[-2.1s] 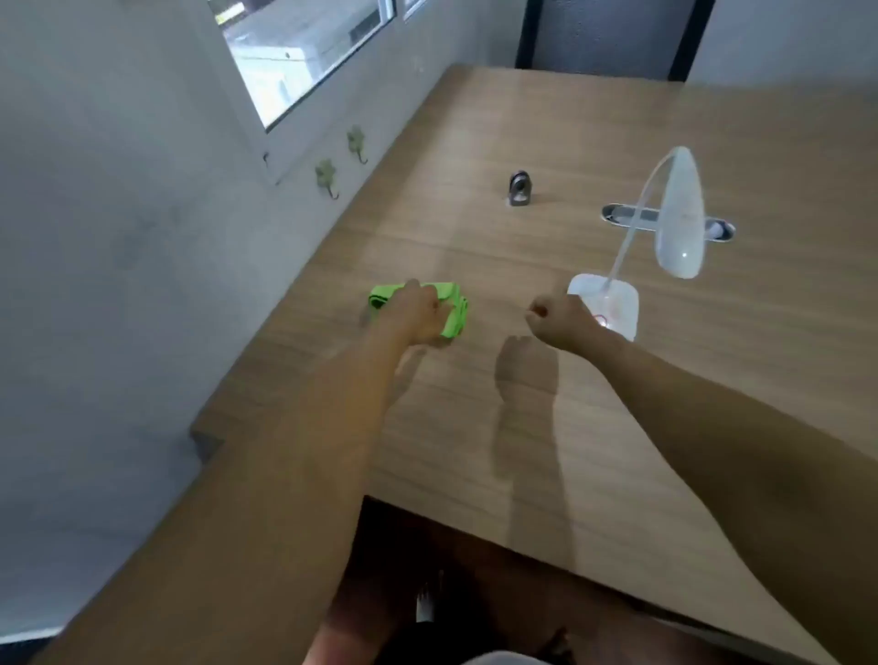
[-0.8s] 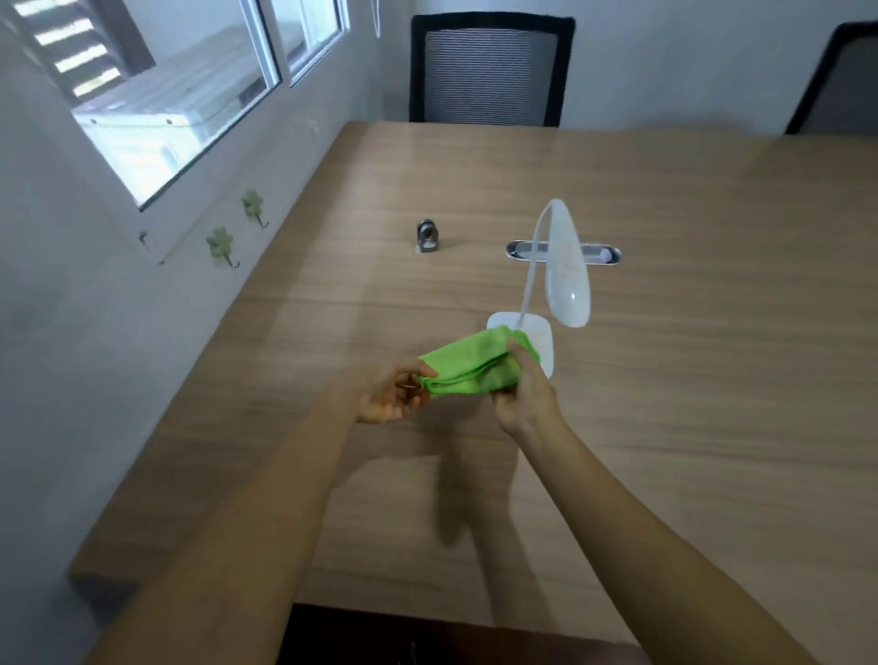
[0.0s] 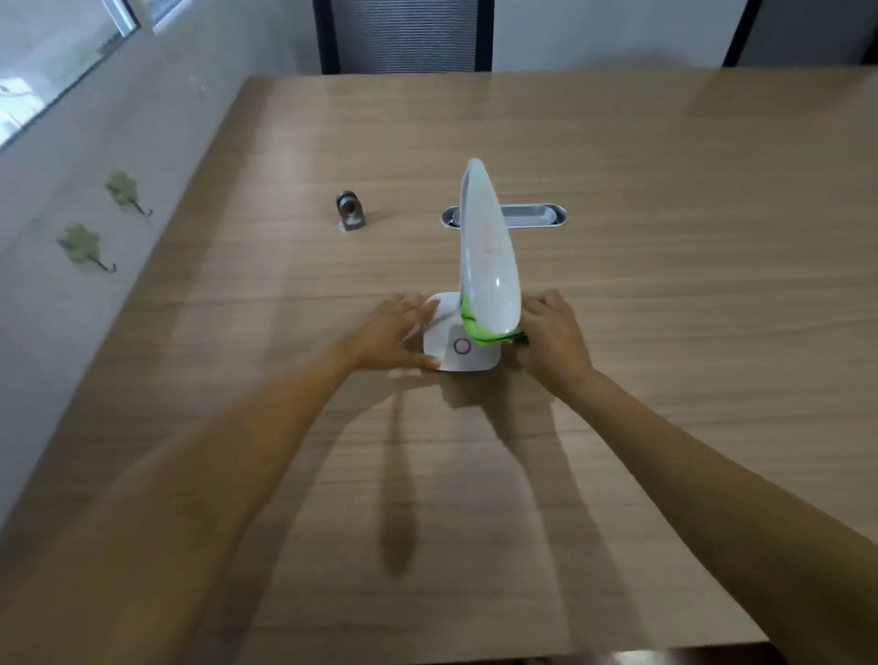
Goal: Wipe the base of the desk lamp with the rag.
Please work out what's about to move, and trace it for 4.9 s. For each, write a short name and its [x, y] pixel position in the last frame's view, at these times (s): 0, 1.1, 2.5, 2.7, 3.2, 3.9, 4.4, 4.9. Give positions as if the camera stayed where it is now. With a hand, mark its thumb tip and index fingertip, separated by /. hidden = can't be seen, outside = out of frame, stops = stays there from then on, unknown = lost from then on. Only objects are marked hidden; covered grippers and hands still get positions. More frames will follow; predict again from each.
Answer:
green rag: [490, 332] [483, 361] [526, 318] [487, 336] [502, 345] [446, 331] [475, 322] [481, 336]
right hand: [524, 339]/[498, 321] [511, 360]/[470, 339] [523, 298]/[534, 300] [504, 305]/[508, 305] [517, 314]/[524, 321] [482, 358]/[464, 328] [519, 339]/[486, 307] [522, 342]/[486, 315]

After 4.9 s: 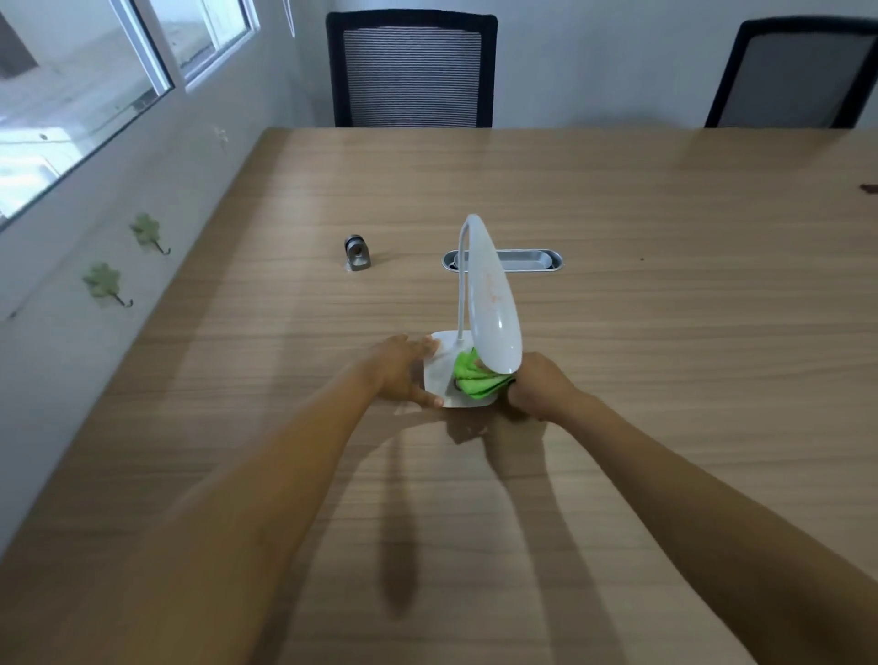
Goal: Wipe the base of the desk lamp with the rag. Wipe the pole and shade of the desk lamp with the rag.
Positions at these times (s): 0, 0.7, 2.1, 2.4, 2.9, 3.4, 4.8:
green rag: [479, 376] [570, 296] [507, 379] [509, 424] [502, 397] [513, 434] [487, 336]
left hand: [441, 405]/[435, 347] [459, 192]/[454, 203] [489, 228]/[487, 229] [488, 231]/[489, 233] stops
right hand: [518, 383]/[484, 356] [632, 322]/[569, 272] [581, 388]/[486, 353] [551, 446]/[482, 420] [539, 415]/[482, 397] [586, 448]/[494, 407] [527, 378]/[476, 345]

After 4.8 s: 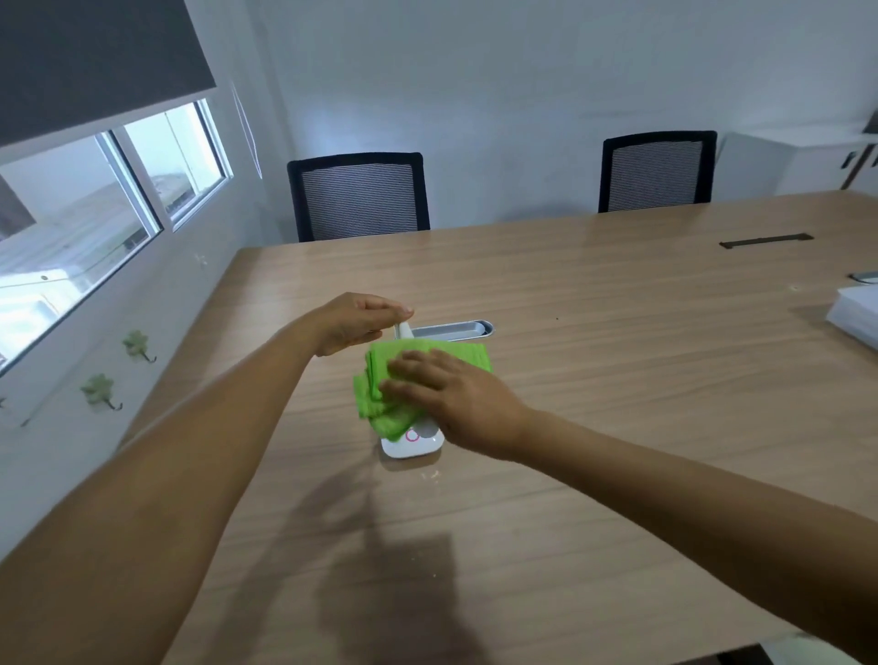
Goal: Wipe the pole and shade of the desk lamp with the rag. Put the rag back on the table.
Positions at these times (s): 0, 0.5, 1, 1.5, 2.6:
green rag: [405, 381] [409, 357] [468, 500] [377, 476] [211, 502]
left hand: [409, 312]/[413, 313] [410, 316]/[417, 316] [405, 307]/[407, 310] [314, 445]/[314, 441] [170, 532]/[176, 536]
right hand: [434, 406]/[399, 389] [450, 367]/[410, 361] [503, 499]/[467, 481] [395, 457]/[388, 462] [240, 478]/[223, 485]

